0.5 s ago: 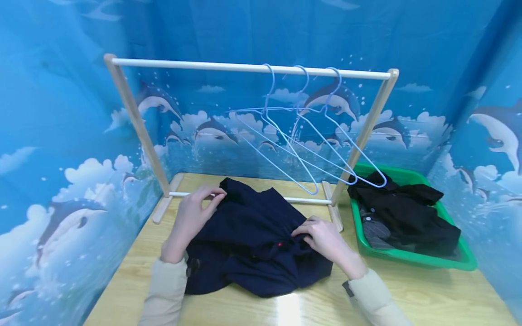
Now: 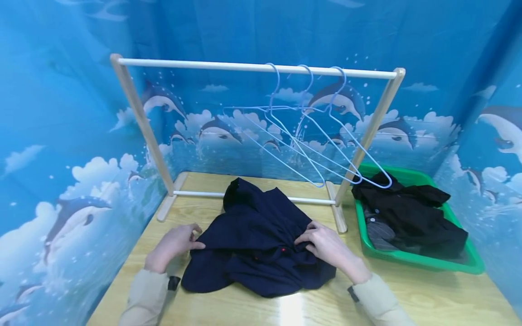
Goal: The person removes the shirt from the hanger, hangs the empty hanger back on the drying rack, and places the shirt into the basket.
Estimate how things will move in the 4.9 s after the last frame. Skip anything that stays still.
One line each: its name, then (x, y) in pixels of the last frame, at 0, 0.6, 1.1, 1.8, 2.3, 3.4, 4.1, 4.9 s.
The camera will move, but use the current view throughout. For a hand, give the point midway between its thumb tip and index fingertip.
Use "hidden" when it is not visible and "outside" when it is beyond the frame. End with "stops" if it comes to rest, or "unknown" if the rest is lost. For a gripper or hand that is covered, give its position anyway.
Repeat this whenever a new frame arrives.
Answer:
navy blue shirt: (259, 243) (267, 238) (272, 244) (269, 248) (274, 254) (277, 241) stops
left hand: (202, 242) (238, 191) (269, 218) (275, 226) (271, 227) (279, 223) (272, 231) (268, 233)
right hand: (300, 245) (301, 248) (299, 253) (287, 254) (283, 240) (287, 227) (287, 233) (298, 242)

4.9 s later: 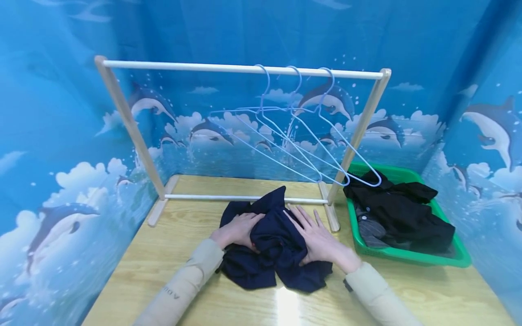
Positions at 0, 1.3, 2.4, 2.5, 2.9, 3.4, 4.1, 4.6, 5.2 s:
navy blue shirt: (274, 242) (278, 241) (391, 219) (410, 214) (409, 195) (396, 209) (379, 207) (382, 205) (387, 203)
left hand: (261, 234) (263, 223) (374, 201) (391, 198) (415, 202) (392, 213) (360, 254) (382, 224) (389, 232)
right hand: (291, 242) (305, 237) (427, 220) (445, 214) (443, 197) (407, 205) (392, 200) (397, 202) (403, 210)

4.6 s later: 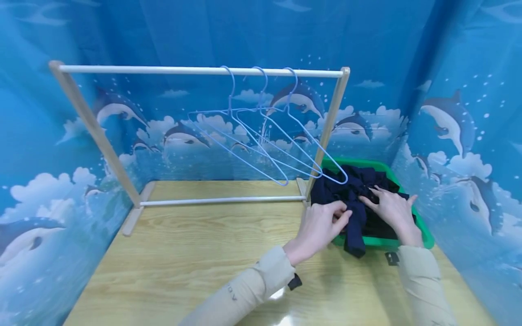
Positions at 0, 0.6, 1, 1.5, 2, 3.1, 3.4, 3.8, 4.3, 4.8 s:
navy blue shirt: (352, 197) (357, 195) (356, 198) (356, 199) (364, 196) (366, 198) (368, 196) (372, 194) (381, 195) (380, 195)
left hand: (350, 215) (360, 223) (321, 198) (323, 212) (353, 196) (362, 220) (363, 214) (360, 213) (358, 201) (353, 222)
right hand: (367, 194) (372, 201) (370, 203) (369, 205) (369, 205) (375, 212) (385, 210) (366, 209) (393, 223) (394, 225)

